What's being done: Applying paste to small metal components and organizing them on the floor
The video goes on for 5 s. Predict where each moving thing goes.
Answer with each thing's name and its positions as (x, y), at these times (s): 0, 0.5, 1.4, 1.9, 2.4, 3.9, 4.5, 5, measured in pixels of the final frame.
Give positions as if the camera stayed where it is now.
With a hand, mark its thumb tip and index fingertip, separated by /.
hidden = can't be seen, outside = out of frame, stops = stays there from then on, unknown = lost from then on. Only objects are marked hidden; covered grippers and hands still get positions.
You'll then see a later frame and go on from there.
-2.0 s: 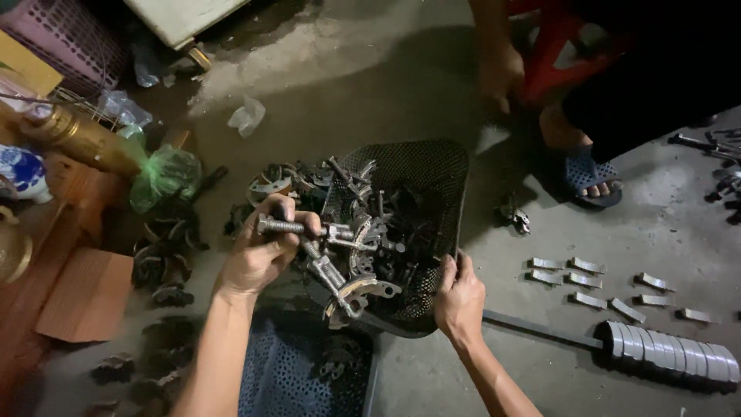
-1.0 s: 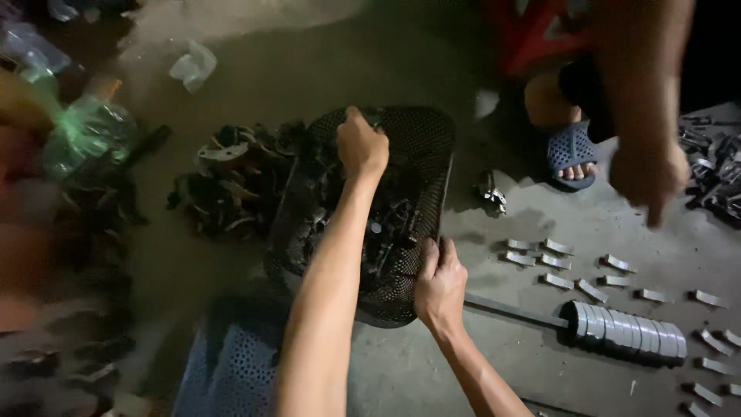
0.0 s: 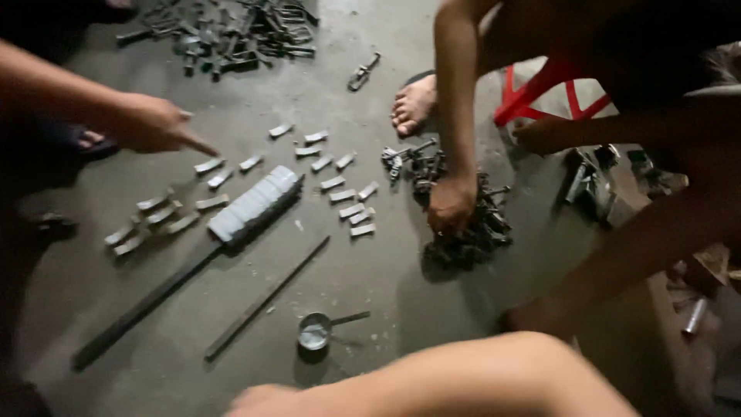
bolt clamp with curved shoe: hidden hidden hidden hidden hidden hidden (431, 241) (370, 259)
right hand: (236, 391)/(232, 389) (492, 258)/(491, 251) (426, 175)/(408, 166) (405, 207)/(407, 203) (452, 157)/(436, 145) (474, 205)/(475, 201) (454, 271)/(451, 250) (459, 238)/(450, 221)

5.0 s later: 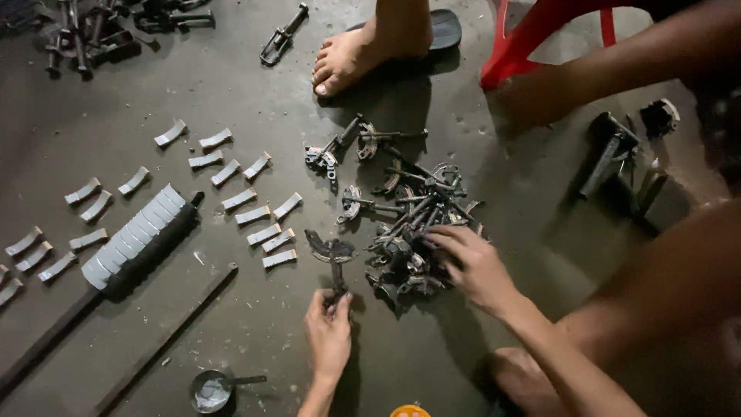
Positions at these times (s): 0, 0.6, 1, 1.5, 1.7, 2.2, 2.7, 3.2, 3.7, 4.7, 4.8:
bolt clamp with curved shoe: (335, 266) (327, 298) (348, 306) (331, 289) (333, 291) (335, 285) (340, 280) (343, 269) hidden hidden hidden
bolt clamp with curved shoe: hidden (410, 280) (389, 289) (354, 283) (354, 281) (354, 274) (359, 272) (358, 262) hidden hidden hidden
bolt clamp with curved shoe: hidden hidden hidden hidden (435, 231) (507, 232) (450, 252) (425, 247) hidden hidden hidden
left hand: (348, 299)/(344, 299) (346, 310)/(349, 327) (361, 313)/(377, 315) (357, 314)/(359, 323) (356, 311)/(358, 307) (356, 307)/(354, 305) (358, 302)/(362, 316) (361, 302)/(352, 300) (418, 239)/(416, 241) (187, 377)/(167, 350) (246, 392)/(167, 354)
right hand: (438, 256)/(428, 234) (452, 296)/(449, 289) (428, 324)/(422, 321) (436, 281)/(430, 265) (439, 239)/(428, 223) (557, 231)/(550, 223) (489, 279)/(491, 256) (476, 284)/(479, 285) (379, 56)/(364, 41) (303, 319)/(274, 283) (269, 351)/(250, 311)

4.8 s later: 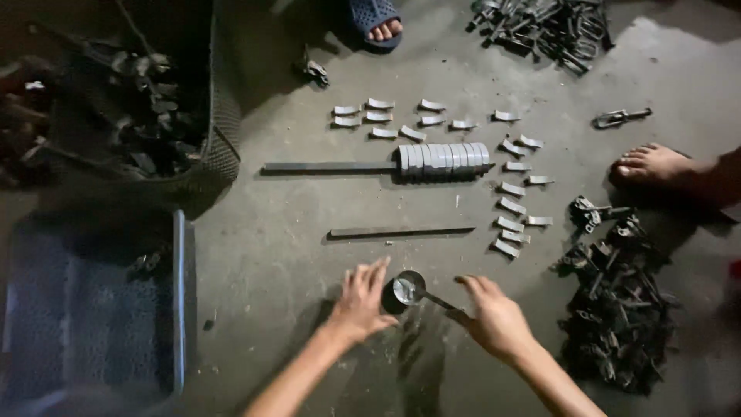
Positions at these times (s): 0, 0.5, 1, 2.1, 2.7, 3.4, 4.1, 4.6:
small round paste cup: (408, 288) (403, 290) (410, 301) (388, 293) (397, 287) stops
thin metal spatula: (438, 301) (425, 291) (427, 297) (407, 302) (409, 302) (420, 297) (425, 315) (428, 321)
curved metal shoe: hidden hidden hidden hidden hidden (290, 283) (397, 292) (396, 294)
left hand: (400, 326)/(387, 254) (414, 305)/(391, 260) (401, 313)/(416, 272) (387, 318)/(368, 273) (177, 247)/(164, 246) (303, 294)/(306, 278) (403, 332)/(398, 310) (403, 333)/(398, 315)
right hand: (451, 315)/(461, 278) (442, 300)/(440, 290) (440, 302)/(443, 292) (421, 311)/(419, 309) (423, 319)/(420, 305) (427, 308)/(426, 296) (430, 322)/(425, 329) (437, 332)/(433, 328)

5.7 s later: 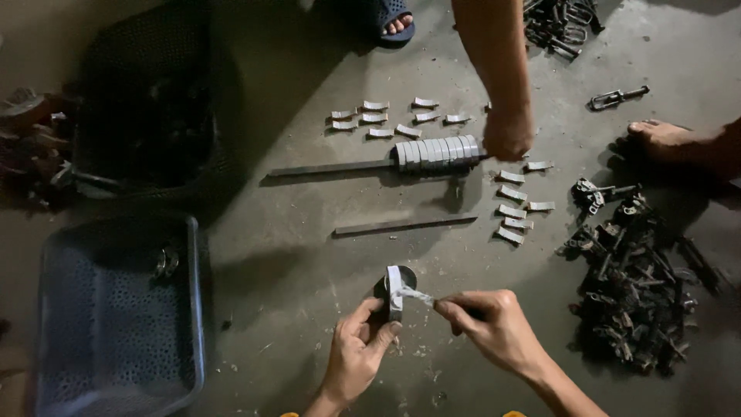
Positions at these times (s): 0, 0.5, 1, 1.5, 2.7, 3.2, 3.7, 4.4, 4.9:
thin metal spatula: (431, 301) (429, 315) (429, 305) (443, 300) (416, 302) (412, 294) (416, 293) (437, 295) (446, 304)
curved metal shoe: (395, 292) (399, 292) (404, 296) (418, 319) (390, 161) (396, 161) stops
curved metal shoe: hidden hidden hidden hidden hidden hidden (146, 235) (407, 279) (411, 292)
left hand: (399, 328)/(394, 313) (403, 329)/(401, 312) (408, 332)/(401, 315) (406, 354)/(409, 333) (388, 182)/(385, 169) (156, 259)/(147, 260) (159, 245)/(160, 246) (410, 318)/(411, 298) (411, 325)/(408, 308)
right hand: (441, 310)/(434, 308) (435, 325)/(433, 319) (439, 316)/(439, 312) (449, 306)/(447, 314) (431, 317)/(428, 311) (425, 304)/(425, 294) (426, 306)/(428, 297) (447, 307)/(442, 317) (459, 318)/(457, 316)

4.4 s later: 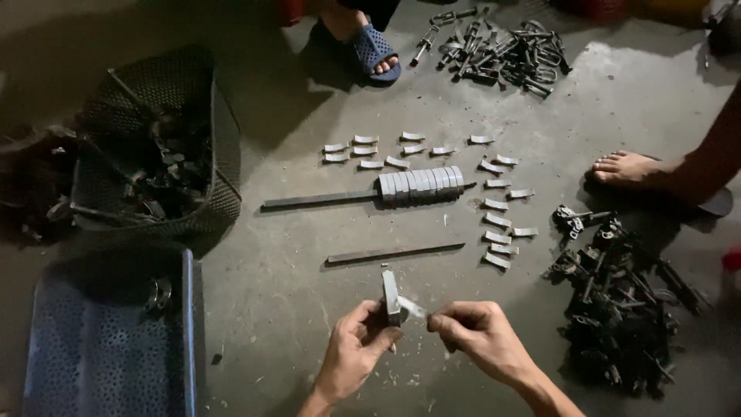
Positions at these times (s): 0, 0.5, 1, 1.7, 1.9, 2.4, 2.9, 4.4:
thin metal spatula: (424, 314) (433, 322) (431, 326) (444, 319) (456, 301) (464, 298) (441, 303) (430, 302)
curved metal shoe: (390, 295) (394, 307) (405, 314) (423, 340) (413, 326) (371, 241) (366, 184) (379, 184)
left hand: (399, 336)/(399, 317) (400, 343)/(396, 327) (403, 352)/(402, 333) (401, 368)/(412, 350) (402, 364)/(408, 341) (369, 275)/(373, 266) (365, 215)/(366, 203) (372, 333)/(378, 321)
right hand: (434, 324)/(430, 335) (445, 334)/(443, 333) (443, 337)/(440, 338) (451, 327)/(451, 340) (467, 311)/(460, 328) (462, 314)/(459, 302) (448, 319)/(445, 311) (439, 312)/(439, 332)

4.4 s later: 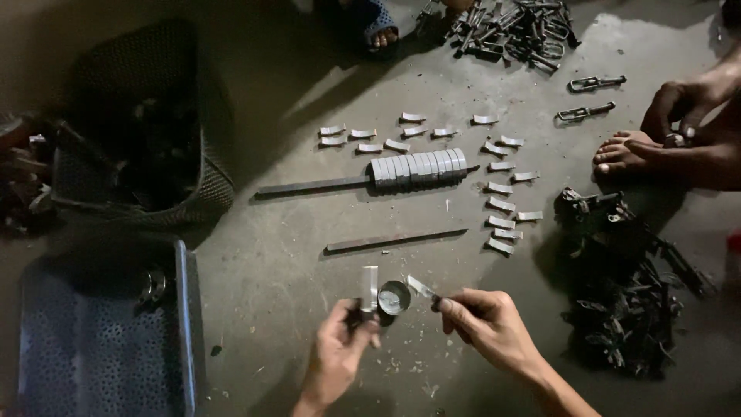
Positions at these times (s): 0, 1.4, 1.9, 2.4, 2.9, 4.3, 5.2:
thin metal spatula: (432, 295) (425, 332) (425, 324) (442, 314) (471, 280) (413, 303) (417, 301)
curved metal shoe: (370, 290) (393, 305) (398, 306) (415, 335) (374, 264) (367, 176) (367, 176)
left hand: (371, 328)/(377, 316) (394, 346)/(391, 324) (403, 345)/(397, 329) (411, 369)/(405, 346) (375, 294)/(376, 279) (402, 326)/(370, 278) (384, 330)/(389, 278)
right hand: (442, 306)/(441, 327) (434, 343)/(428, 345) (437, 336)/(434, 335) (449, 324)/(449, 336) (479, 291)/(469, 302) (425, 311)/(428, 311) (426, 305)/(431, 313)

